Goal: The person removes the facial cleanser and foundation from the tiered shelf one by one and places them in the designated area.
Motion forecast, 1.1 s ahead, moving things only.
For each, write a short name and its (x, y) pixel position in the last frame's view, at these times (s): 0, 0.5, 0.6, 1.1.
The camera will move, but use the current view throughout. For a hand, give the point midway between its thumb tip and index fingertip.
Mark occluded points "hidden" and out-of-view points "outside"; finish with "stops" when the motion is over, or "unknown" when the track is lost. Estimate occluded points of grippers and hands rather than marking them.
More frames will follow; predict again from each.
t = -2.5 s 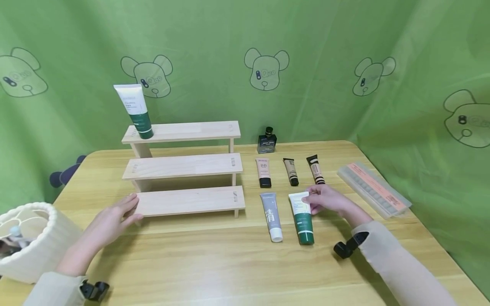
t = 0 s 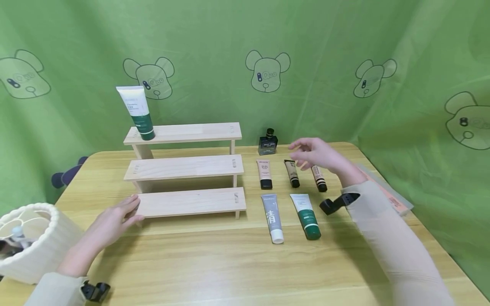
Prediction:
right hand: (300, 153) (261, 132) (252, 129) (215, 115)

